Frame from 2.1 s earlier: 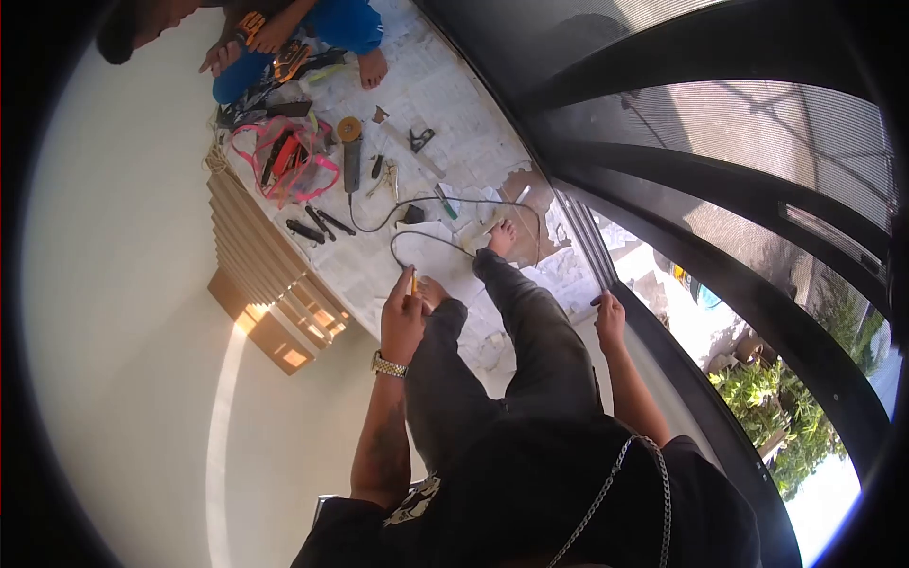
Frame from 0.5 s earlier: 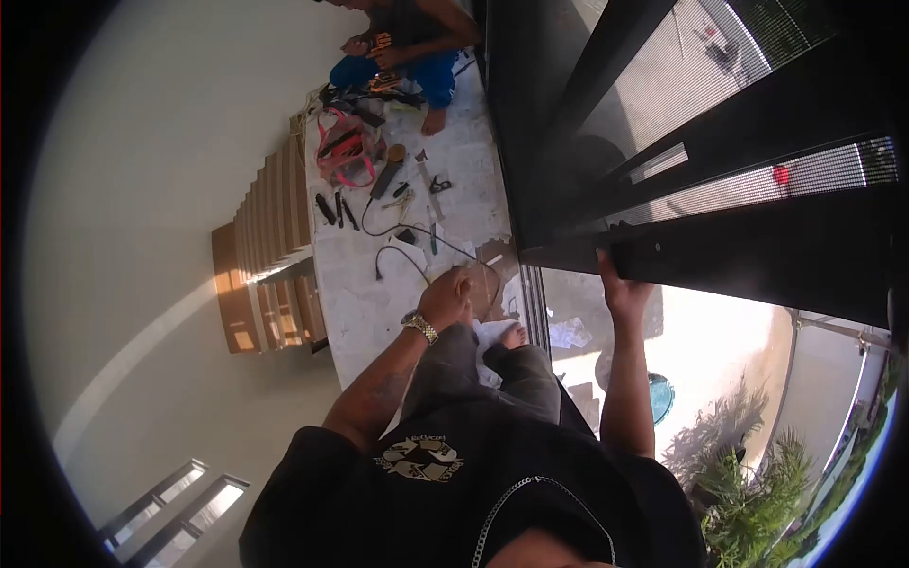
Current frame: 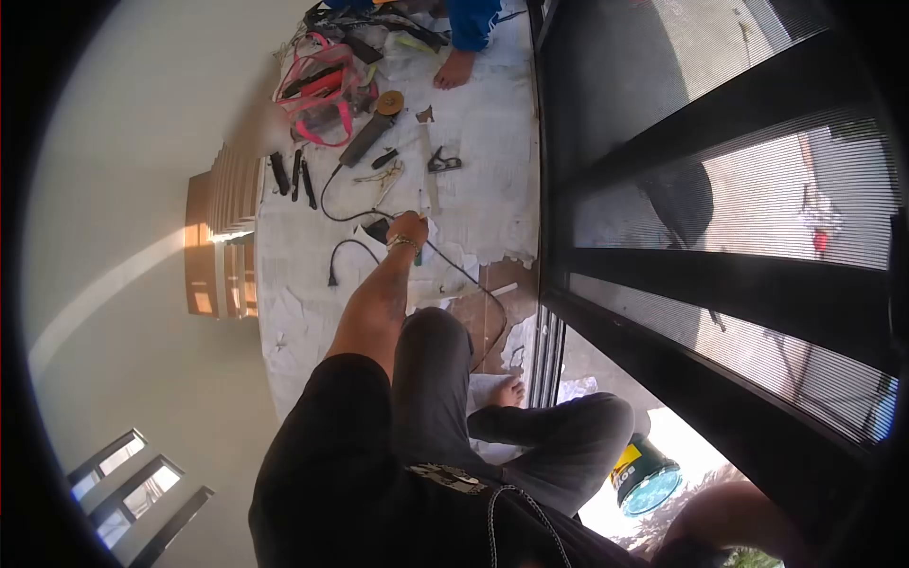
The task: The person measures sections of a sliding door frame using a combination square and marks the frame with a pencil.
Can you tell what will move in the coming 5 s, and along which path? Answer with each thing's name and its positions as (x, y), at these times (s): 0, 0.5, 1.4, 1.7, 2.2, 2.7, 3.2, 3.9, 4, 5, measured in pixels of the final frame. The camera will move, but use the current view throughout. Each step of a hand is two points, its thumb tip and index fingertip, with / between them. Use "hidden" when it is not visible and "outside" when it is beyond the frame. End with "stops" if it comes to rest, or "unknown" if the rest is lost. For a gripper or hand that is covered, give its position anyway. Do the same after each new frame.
metal combination square: (433, 162) (434, 163) (828, 498) (782, 539) (766, 384) (732, 383) (753, 424) (771, 469) (777, 469) (784, 481)
left hand: (425, 220)/(415, 224) (431, 186)/(428, 192) unknown
right hand: (597, 383)/(607, 370) (801, 416)/(820, 378) unknown

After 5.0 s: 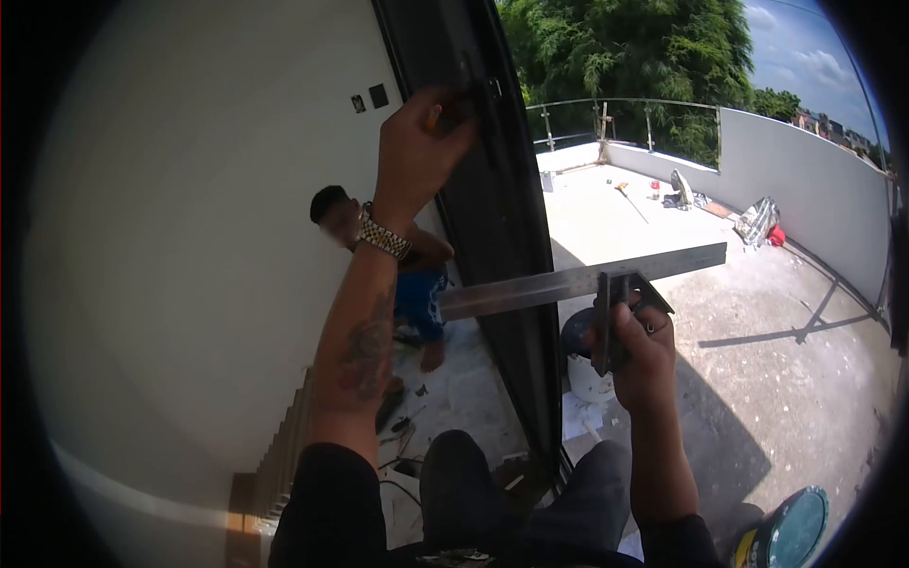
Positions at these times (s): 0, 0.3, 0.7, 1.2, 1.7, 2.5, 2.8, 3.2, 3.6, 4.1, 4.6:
metal combination square: (611, 284) (609, 285) (604, 289) (602, 292) (602, 293) (604, 301) stops
yellow pencil: (433, 116) (430, 122) (430, 120) (434, 123) (441, 130) (452, 141) (453, 148) stops
left hand: (474, 122)/(461, 100) (478, 122)/(466, 103) (476, 115)/(466, 102) (477, 116)/(472, 109) (481, 143)/(476, 129) (488, 160)/(476, 149) (488, 164)/(476, 152) (489, 165)/(481, 155) (490, 164)/(481, 163) stops
right hand: (620, 307)/(599, 313) (618, 307)/(598, 317) (613, 314)/(592, 319) (613, 316)/(591, 321) (611, 316)/(591, 320) (609, 327)/(593, 331) stops

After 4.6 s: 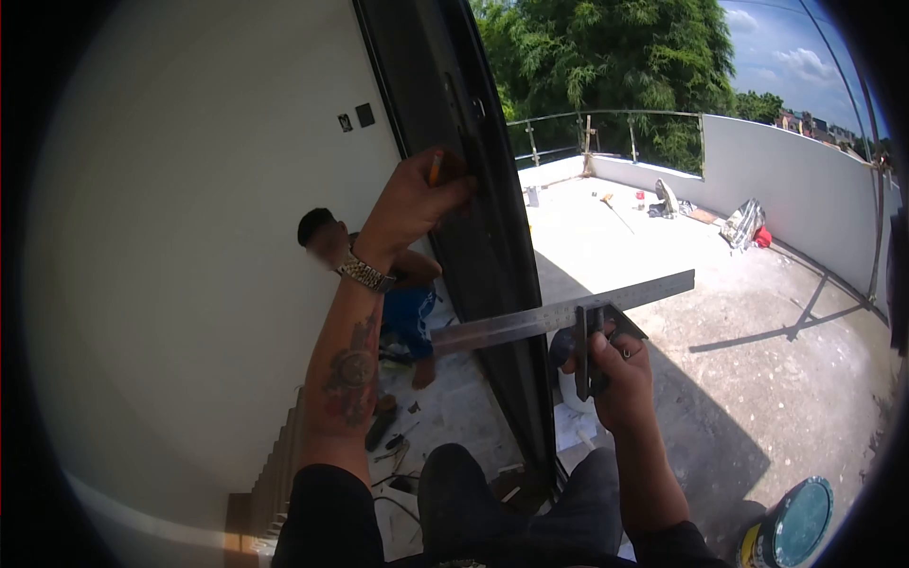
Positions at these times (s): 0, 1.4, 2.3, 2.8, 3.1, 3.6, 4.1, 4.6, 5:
metal combination square: (585, 315) (590, 313) (589, 314) (582, 306) (540, 363) (479, 509) (468, 517) stops
yellow pencil: (435, 169) (432, 140) (434, 142) hidden hidden hidden hidden (413, 191) (433, 119)
small metal latch plate: hidden hidden hidden hidden hidden (617, 363) (572, 366) hidden hidden
left hand: (473, 183)/(465, 181) (460, 145)/(451, 128) (456, 144)/(452, 130) (471, 301)/(471, 288) (467, 437)/(468, 422) (432, 521)/(431, 519) (428, 486)/(424, 484) (431, 178)/(416, 136) (457, 134)/(429, 73)
right hand: (596, 336)/(574, 341) (601, 336)/(580, 342) (597, 339)/(580, 343) (590, 328)/(582, 337) (534, 403)/(534, 400) (612, 363)/(609, 359) (592, 364)/(586, 370) (536, 384)/(547, 356) (533, 387)/(542, 362)

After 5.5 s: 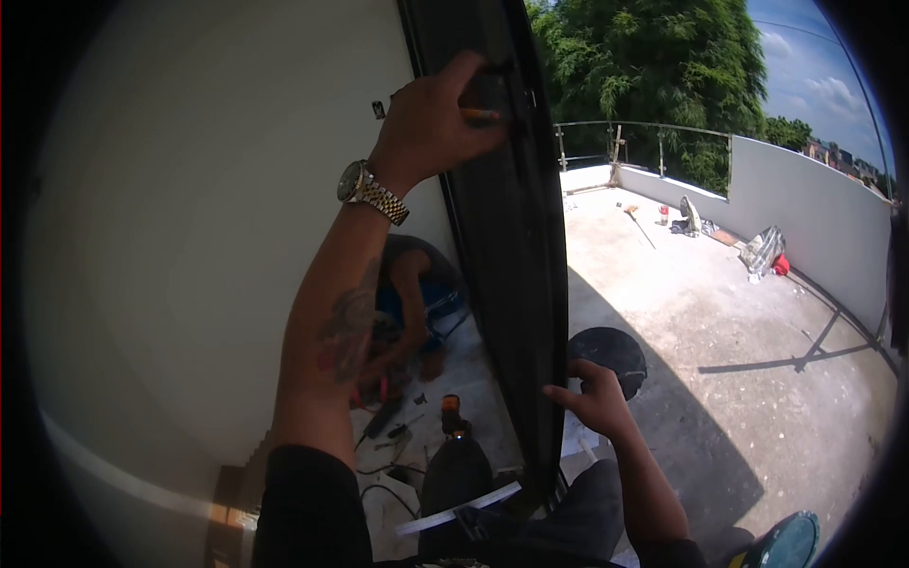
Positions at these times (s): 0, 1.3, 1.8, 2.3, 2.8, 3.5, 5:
yellow pencil: (480, 115) (504, 71) (533, 30) (554, 52) (551, 52) (462, 160) (451, 193)
small metal latch plate: hidden (575, 157) (551, 92) (543, 101) (535, 102) (580, 117) (632, 178)
left hand: (496, 127)/(482, 75) (537, 91)/(556, 77) (543, 45)/(538, 54) (549, 57)/(531, 61) (540, 57)/(525, 63) (494, 161)/(505, 154) (481, 201)/(471, 168)
right hand: (550, 392)/(564, 372) (578, 145)/(579, 110) (560, 117)/(566, 87) (549, 139)/(560, 126) (549, 142)/(558, 122) (577, 145)/(582, 157) (617, 197)/(616, 204)

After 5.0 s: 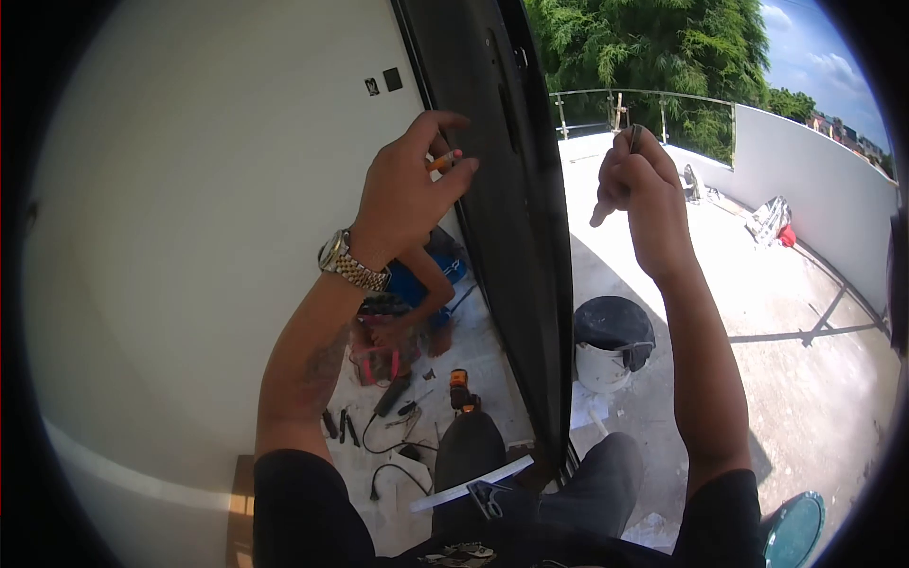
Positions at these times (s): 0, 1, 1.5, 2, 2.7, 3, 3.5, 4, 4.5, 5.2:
metal combination square: (477, 490) (496, 432) (582, 151) (593, 124) (578, 78) (576, 83) (581, 83) (593, 81) (700, 53) (737, 49)
yellow pencil: (442, 162) (440, 168) (439, 173) (472, 141) (490, 67) (486, 72) (486, 67) (486, 58) (533, 37) (552, 28)
left hand: (473, 168)/(461, 134) (436, 468)/(429, 462) (503, 190)/(478, 201) (526, 162)/(493, 168) (523, 89)/(493, 96) (518, 92)/(486, 105) (521, 91)/(495, 106) (522, 84)/(500, 105) (595, 73)/(546, 102) (618, 68)/(566, 107)
right hand: (619, 158)/(618, 166) (553, 441)/(545, 434) (585, 176)/(566, 175) (580, 154)/(564, 169) (587, 96)/(559, 112) (584, 100)/(552, 114) (574, 108)/(547, 129) (580, 112)/(554, 135) (651, 121)/(615, 155) (677, 121)/(635, 159)

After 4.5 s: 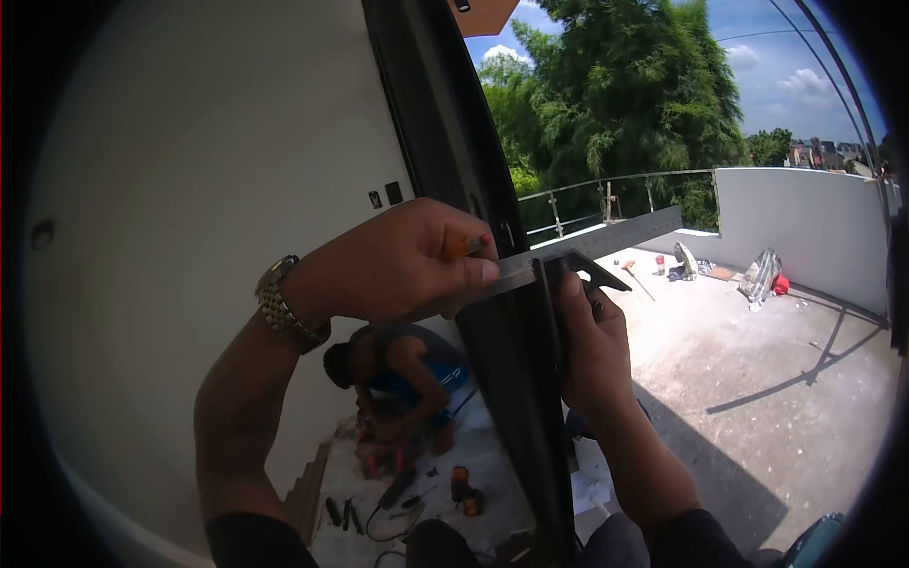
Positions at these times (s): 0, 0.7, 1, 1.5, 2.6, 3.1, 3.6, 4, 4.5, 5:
metal combination square: (551, 267) (560, 267) (549, 265) (551, 267) (549, 272) (549, 270) (551, 270) (554, 268) (553, 269) (568, 304)
yellow pencil: (464, 246) (471, 246) (473, 230) (457, 256) (434, 167) (437, 185) (435, 181) (451, 210) (426, 222) (386, 185)
left hand: (501, 273)/(477, 288) (509, 275)/(485, 297) (494, 278)/(475, 293) (486, 275)/(469, 281) (455, 200)/(492, 201) (460, 225)/(482, 230) (460, 222)/(477, 228) (470, 249)/(478, 251) (452, 269)/(450, 254) (438, 218)/(441, 221)
right hand: (567, 275)/(543, 304) (582, 276)/(554, 309) (577, 271)/(544, 295) (568, 278)/(544, 299) (567, 280)/(546, 303) (565, 279)/(546, 304) (566, 277)/(544, 298) (571, 280)/(547, 301) (568, 279)/(547, 301) (585, 316)/(562, 335)

